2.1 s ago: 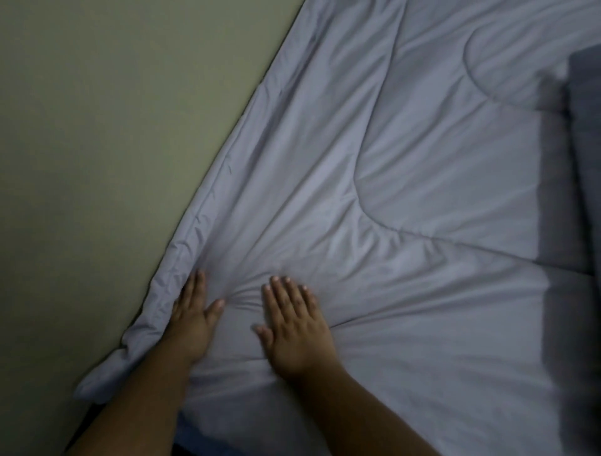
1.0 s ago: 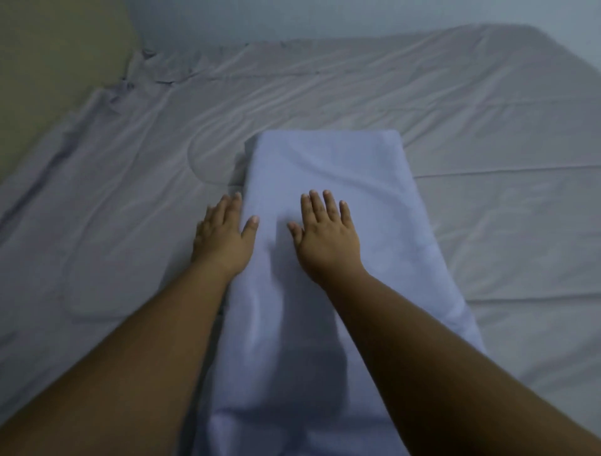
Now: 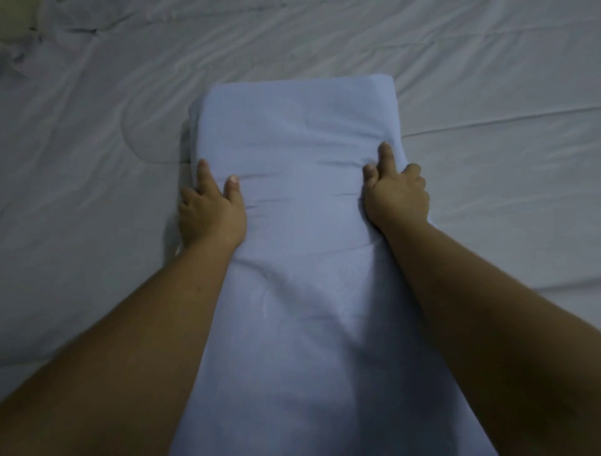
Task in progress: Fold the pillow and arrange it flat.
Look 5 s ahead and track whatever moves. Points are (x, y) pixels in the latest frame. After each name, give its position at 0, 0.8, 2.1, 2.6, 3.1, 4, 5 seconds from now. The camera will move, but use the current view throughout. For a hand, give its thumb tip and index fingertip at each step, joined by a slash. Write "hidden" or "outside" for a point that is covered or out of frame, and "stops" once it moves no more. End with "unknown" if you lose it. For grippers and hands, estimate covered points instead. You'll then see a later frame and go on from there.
lavender pillow: (305, 235) (320, 353) (332, 433) (332, 433) (332, 433) (207, 440) outside
left hand: (229, 177)/(194, 162) (219, 281)/(184, 291) (231, 387)/(184, 340) (305, 371)/(264, 312) (261, 391)/(219, 324) (47, 341)/(73, 362) outside
right hand: (371, 165)/(388, 145) (396, 258)/(415, 228) (405, 342)/(434, 303) (415, 335)/(442, 289) (430, 344)/(456, 302) (357, 330)/(369, 358) outside

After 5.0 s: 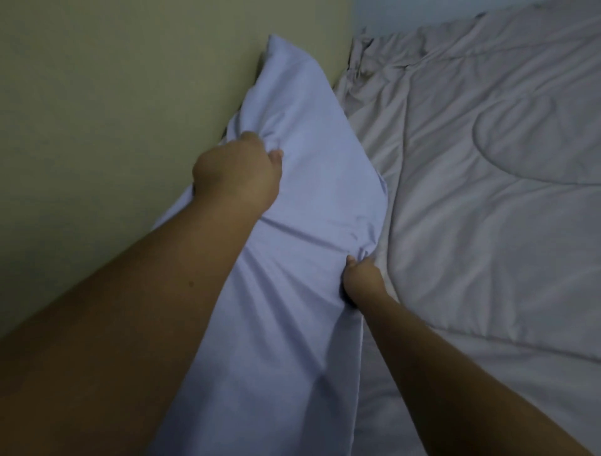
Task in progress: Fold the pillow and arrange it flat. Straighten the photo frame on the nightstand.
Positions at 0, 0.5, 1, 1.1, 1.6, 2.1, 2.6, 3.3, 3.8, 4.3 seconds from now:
lavender pillow: (277, 263) (274, 266) (267, 282) (267, 282) (267, 282) (267, 282) (267, 282) hidden hidden hidden
left hand: (274, 147)/(243, 143) (313, 204)/(315, 169) (311, 219)/(314, 181) (306, 220)/(310, 182) (281, 299)/(259, 240) outside unknown
right hand: (353, 258)/(366, 259) (359, 268)/(368, 278) (328, 244)/(342, 240) (319, 255)/(336, 246) (356, 294)/(373, 270) outside unknown

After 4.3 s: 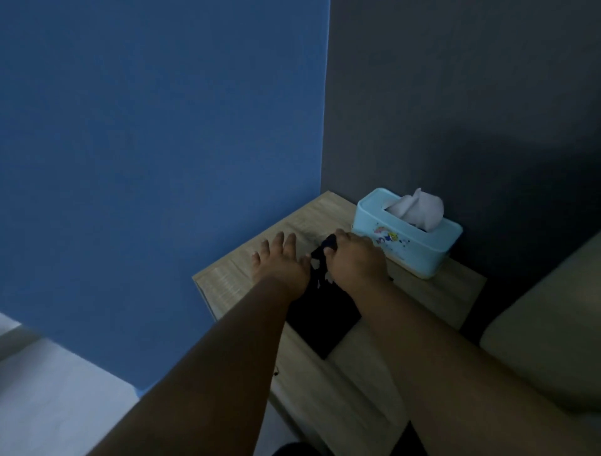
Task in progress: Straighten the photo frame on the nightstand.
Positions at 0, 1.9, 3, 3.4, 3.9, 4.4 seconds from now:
black-backed photo frame: (329, 296) (319, 248) (296, 256) (301, 256) (294, 217) (308, 220)
left hand: (306, 251)/(290, 230) (304, 250)/(290, 229) (256, 225)/(269, 208) (255, 223)/(264, 203) (262, 203)/(273, 190) (308, 188)/(301, 193)
right hand: (328, 245)/(341, 229) (325, 265)/(335, 270) (320, 265)/(313, 239) (318, 254)/(304, 234) (274, 253)/(286, 215) (322, 238)/(318, 223)

